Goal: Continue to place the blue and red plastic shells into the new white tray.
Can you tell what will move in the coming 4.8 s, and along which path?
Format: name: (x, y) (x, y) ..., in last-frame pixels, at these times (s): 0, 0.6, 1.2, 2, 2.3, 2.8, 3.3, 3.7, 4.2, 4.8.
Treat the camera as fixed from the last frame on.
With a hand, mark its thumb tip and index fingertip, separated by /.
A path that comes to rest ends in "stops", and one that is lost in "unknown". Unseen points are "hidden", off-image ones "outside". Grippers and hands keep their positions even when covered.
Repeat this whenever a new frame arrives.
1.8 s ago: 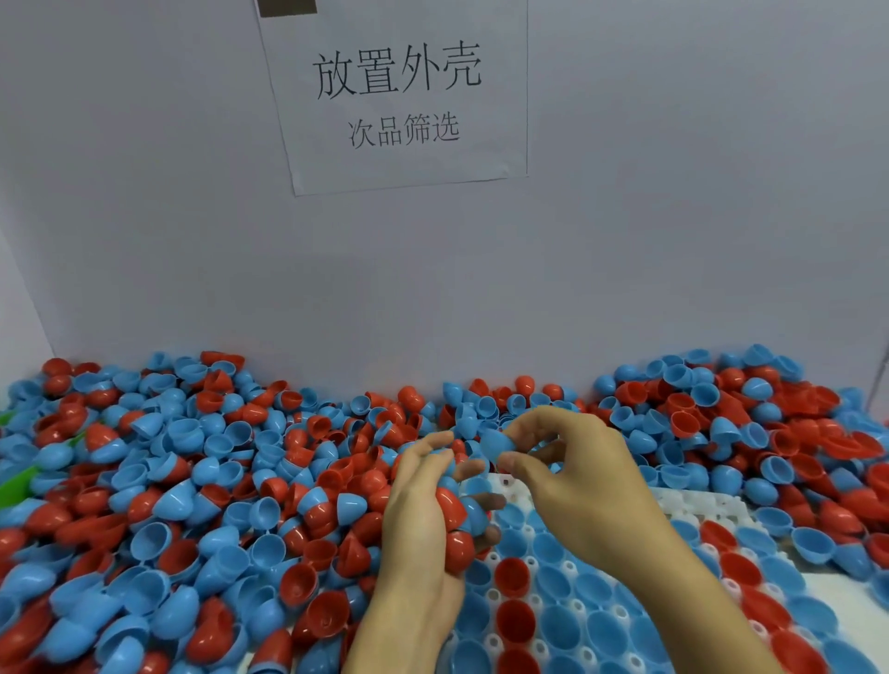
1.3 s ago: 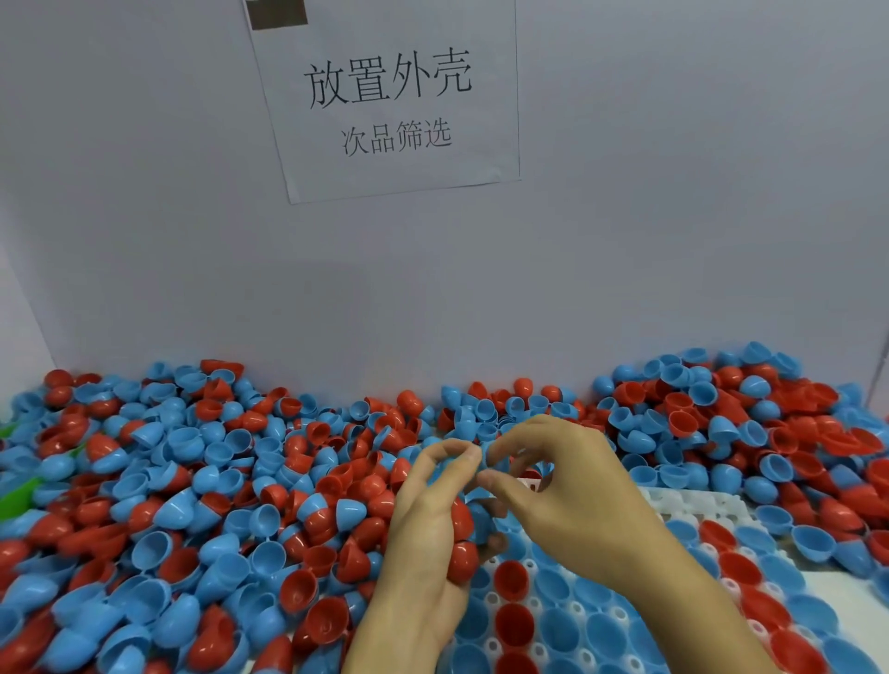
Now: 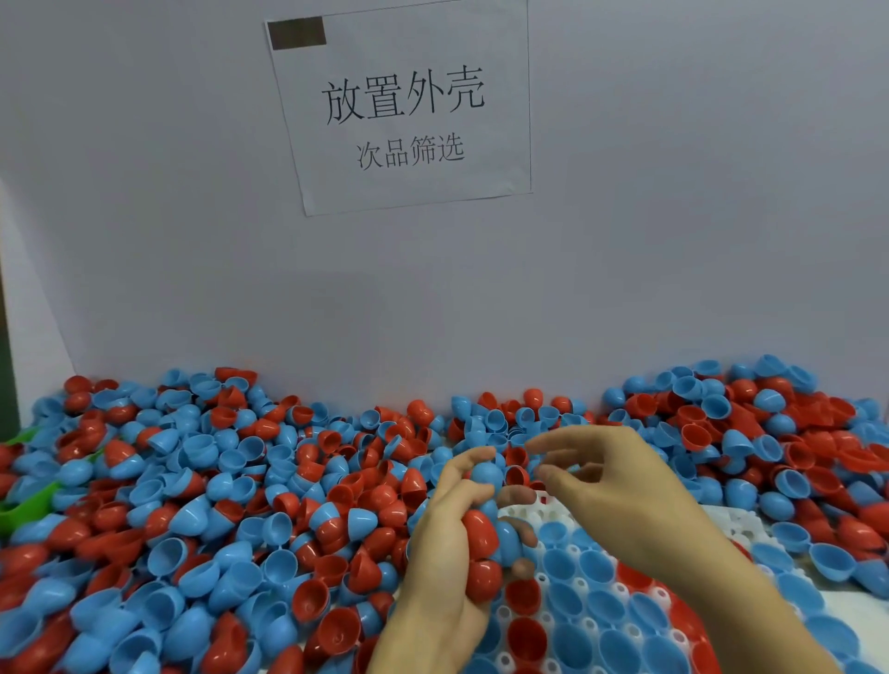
small handful of red and blue shells: (489, 548) (499, 555) (488, 561) (427, 526) (438, 528) (458, 533) (490, 558) (488, 557) (450, 535) (465, 497)
blue plastic shell: (486, 477) (529, 480) (508, 479) (508, 478) hidden hidden hidden hidden hidden hidden
blue plastic shell: hidden hidden hidden (438, 506) (459, 507) (496, 508) (524, 479) (527, 467) (542, 492) (545, 507)
left hand: (496, 484)/(511, 451) (521, 465)/(532, 455) (504, 456)/(542, 490) (420, 484)/(434, 455) unknown
right hand: (533, 460)/(516, 446) (532, 421)/(526, 456) (510, 480)/(515, 477) (533, 487)/(527, 484) unknown

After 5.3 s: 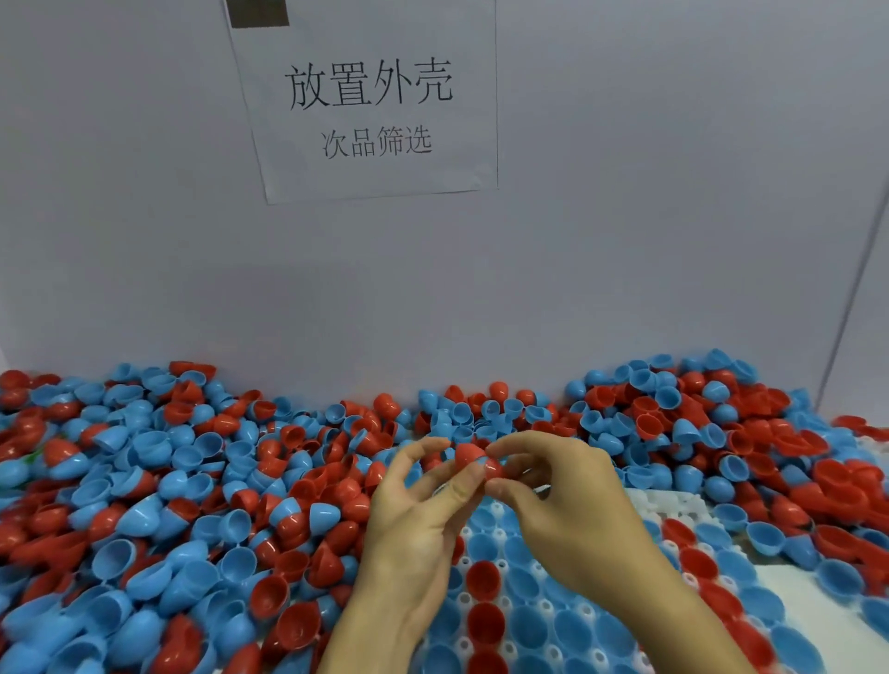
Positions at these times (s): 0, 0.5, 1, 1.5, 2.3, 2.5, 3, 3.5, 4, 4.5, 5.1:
small handful of red and blue shells: (472, 463) (498, 471) (486, 503) (476, 483) hidden hidden hidden hidden hidden hidden hidden
red plastic shell: hidden (482, 461) (468, 458) (455, 456) (447, 465) (456, 458) (527, 448) (527, 440) (548, 470) (543, 495) (582, 528)
left hand: (482, 470)/(454, 438) (487, 468)/(489, 443) (494, 461)/(505, 459) (446, 435)/(507, 462) (449, 441)/(468, 454) (456, 432)/(479, 449) (524, 456)/(538, 465) (526, 456)/(532, 459) (443, 426)/(462, 421) (423, 431)/(451, 431) (589, 516)/(635, 520)
right hand: (481, 476)/(477, 445) (520, 458)/(501, 442) (486, 476)/(478, 447) (450, 496)/(444, 485) (534, 440)/(558, 338) (534, 447)/(523, 399) (521, 429)/(520, 412) (504, 457)/(505, 448) (551, 458)/(542, 463) (544, 481)/(537, 481) (730, 633)/(689, 594)

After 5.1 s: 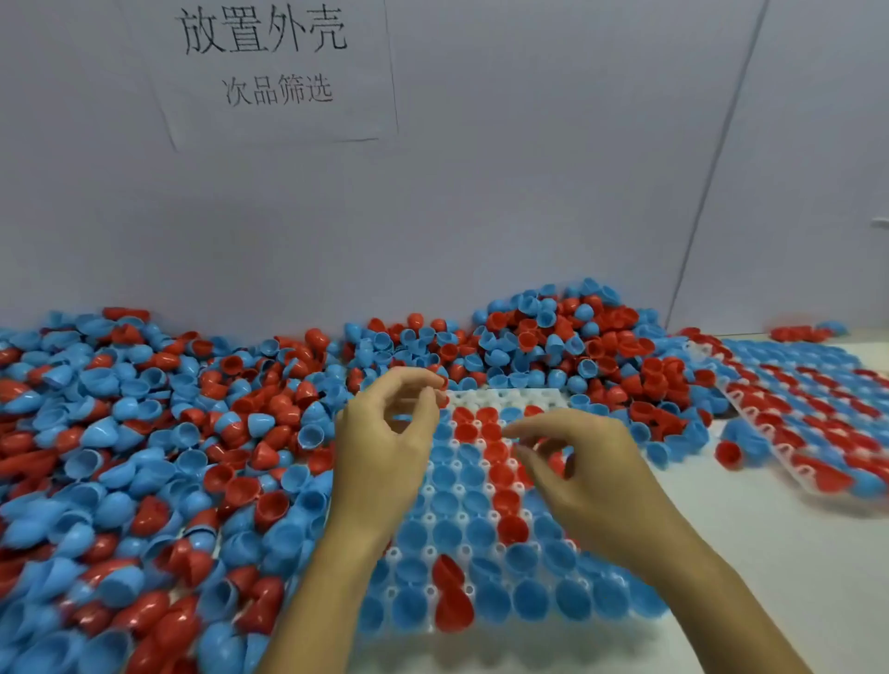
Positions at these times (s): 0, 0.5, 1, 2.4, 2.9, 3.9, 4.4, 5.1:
white tray with rows of shells: (486, 497) (468, 483) (468, 485) (468, 485) (468, 485) (493, 482) (506, 480) (508, 462)
left hand: (429, 388)/(451, 385) (463, 572)/(470, 566) (481, 555)/(497, 523) (381, 506)/(355, 441) (291, 426)/(330, 381) (353, 391)/(356, 393) (340, 411)/(343, 369) (294, 372)/(303, 361)
right hand: (515, 450)/(494, 432) (474, 575)/(462, 550) (566, 533)/(545, 507) (476, 420)/(465, 407) (543, 394)/(528, 384) (595, 437)/(609, 473) (611, 427)/(635, 469) (613, 413)/(604, 430)

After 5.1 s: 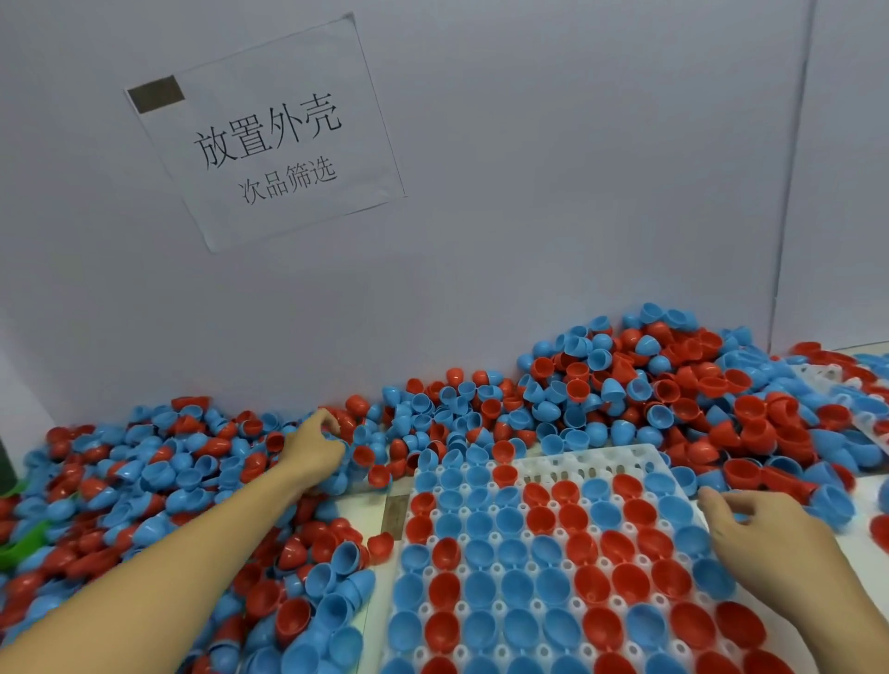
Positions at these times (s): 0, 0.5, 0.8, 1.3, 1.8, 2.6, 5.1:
large handful of red and blue shells: hidden hidden hidden (413, 408) (343, 413) (332, 437) (396, 474)
left hand: (329, 449)/(336, 438) (410, 418)/(393, 383) (449, 416)/(392, 382) (422, 417)/(398, 391) (363, 389)/(352, 394) (341, 398)/(346, 404) (361, 444)/(368, 441)
right hand: (693, 485)/(687, 505) (688, 488)/(687, 504) (682, 486)/(680, 500) (683, 486)/(681, 501) (688, 488)/(684, 500) (690, 488)/(687, 497) (541, 435)/(540, 428)

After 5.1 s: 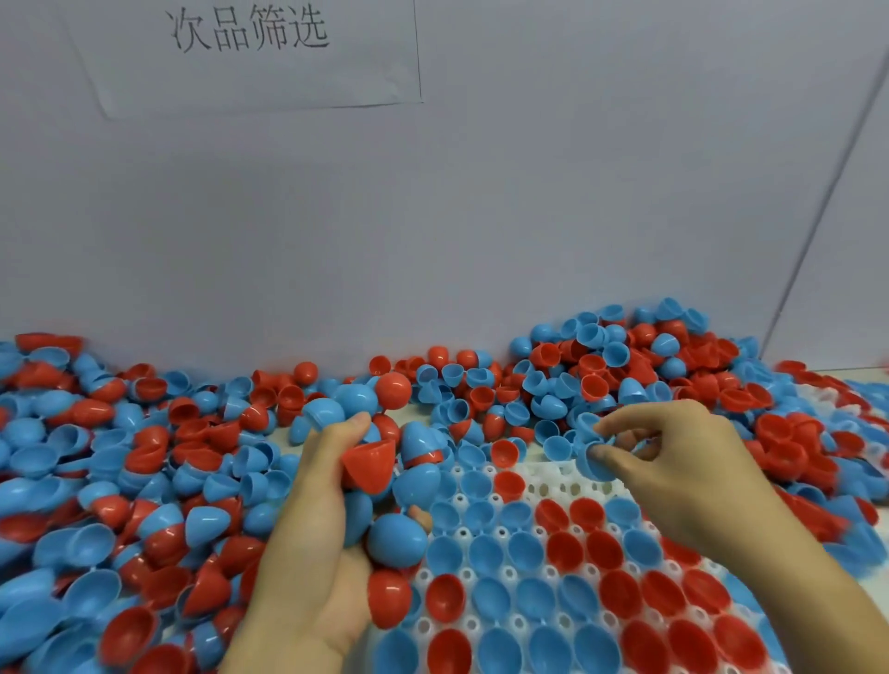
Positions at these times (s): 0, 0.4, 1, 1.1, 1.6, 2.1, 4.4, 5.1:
large handful of red and blue shells: (389, 486) (386, 485) (431, 485) (444, 490) (459, 484) (483, 460) (435, 465) (419, 466)
blue plastic shell: (597, 459) (544, 478) stops
blue plastic shell: hidden hidden hidden hidden hidden (502, 426) (636, 376) (568, 460)
red plastic shell: (368, 466) (372, 463) (415, 479) (430, 487) (447, 482) (518, 526) (430, 469) (425, 467)
blue plastic shell: (421, 441) (419, 441) (471, 451) (486, 458) (497, 451) hidden (467, 424) (453, 422)
left hand: (335, 437)/(355, 437) (363, 399)/(375, 394) (413, 408)/(438, 418) (420, 423)/(450, 417) (451, 417)/(478, 431) (541, 453)/(518, 398) (445, 415)/(428, 379) (432, 411)/(414, 371)
right hand: (580, 445)/(582, 436) (539, 474)/(529, 454) (512, 421)/(498, 397) (497, 426)/(490, 398) (506, 433)/(515, 421) (493, 421)/(501, 412) (640, 389)/(623, 365) (585, 462)/(567, 463)

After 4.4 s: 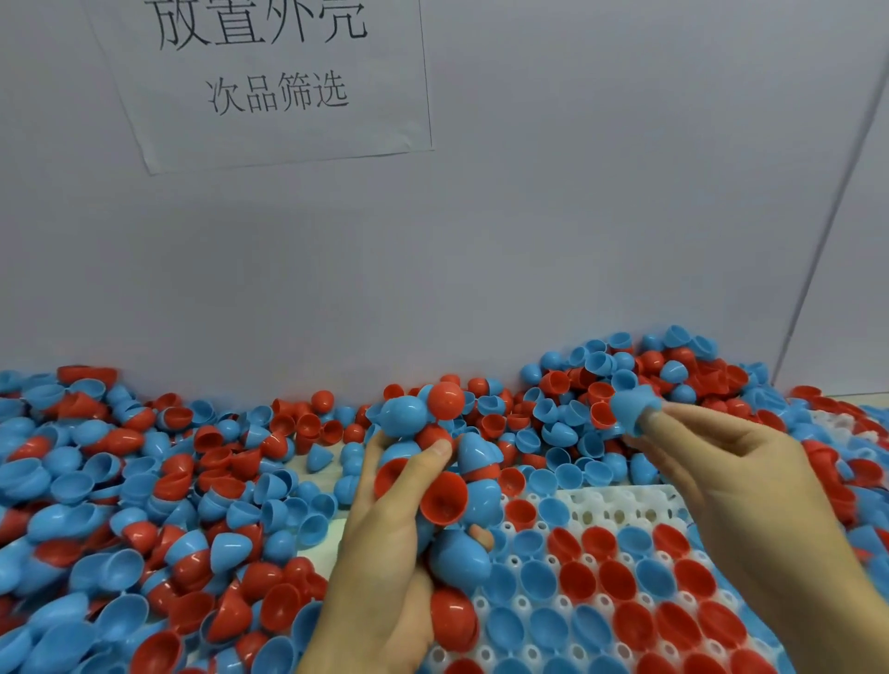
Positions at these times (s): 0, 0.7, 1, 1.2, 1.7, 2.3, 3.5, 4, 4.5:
large handful of red and blue shells: (447, 493) (433, 494) (434, 492) (441, 493) (460, 508) (458, 507) (460, 504) (471, 508) (482, 513)
blue plastic shell: (635, 409) (579, 488) (580, 484) (572, 484) hidden hidden hidden hidden hidden
red plastic shell: (443, 497) (439, 495) (438, 495) (444, 494) (481, 521) (528, 469) (604, 485) hidden hidden
red plastic shell: hidden hidden hidden hidden hidden hidden (499, 484) (515, 479) (534, 474)
blue plastic shell: (478, 453) (464, 451) (467, 449) (473, 450) (480, 457) (489, 466) (493, 462) (522, 479) (555, 460)
left hand: (457, 445)/(441, 410) (444, 441)/(427, 403) (446, 443)/(429, 407) (449, 453)/(435, 406) (444, 419)/(459, 409) (442, 423)/(496, 425) (439, 428)/(480, 429) unknown
right hand: (640, 421)/(624, 397) (596, 490)/(578, 490) (608, 490)/(586, 481) (566, 445)/(552, 445) (474, 507)/(462, 498) (531, 468)/(513, 460) (586, 452)/(571, 441) (512, 489)/(514, 462) (549, 447)/(530, 441)

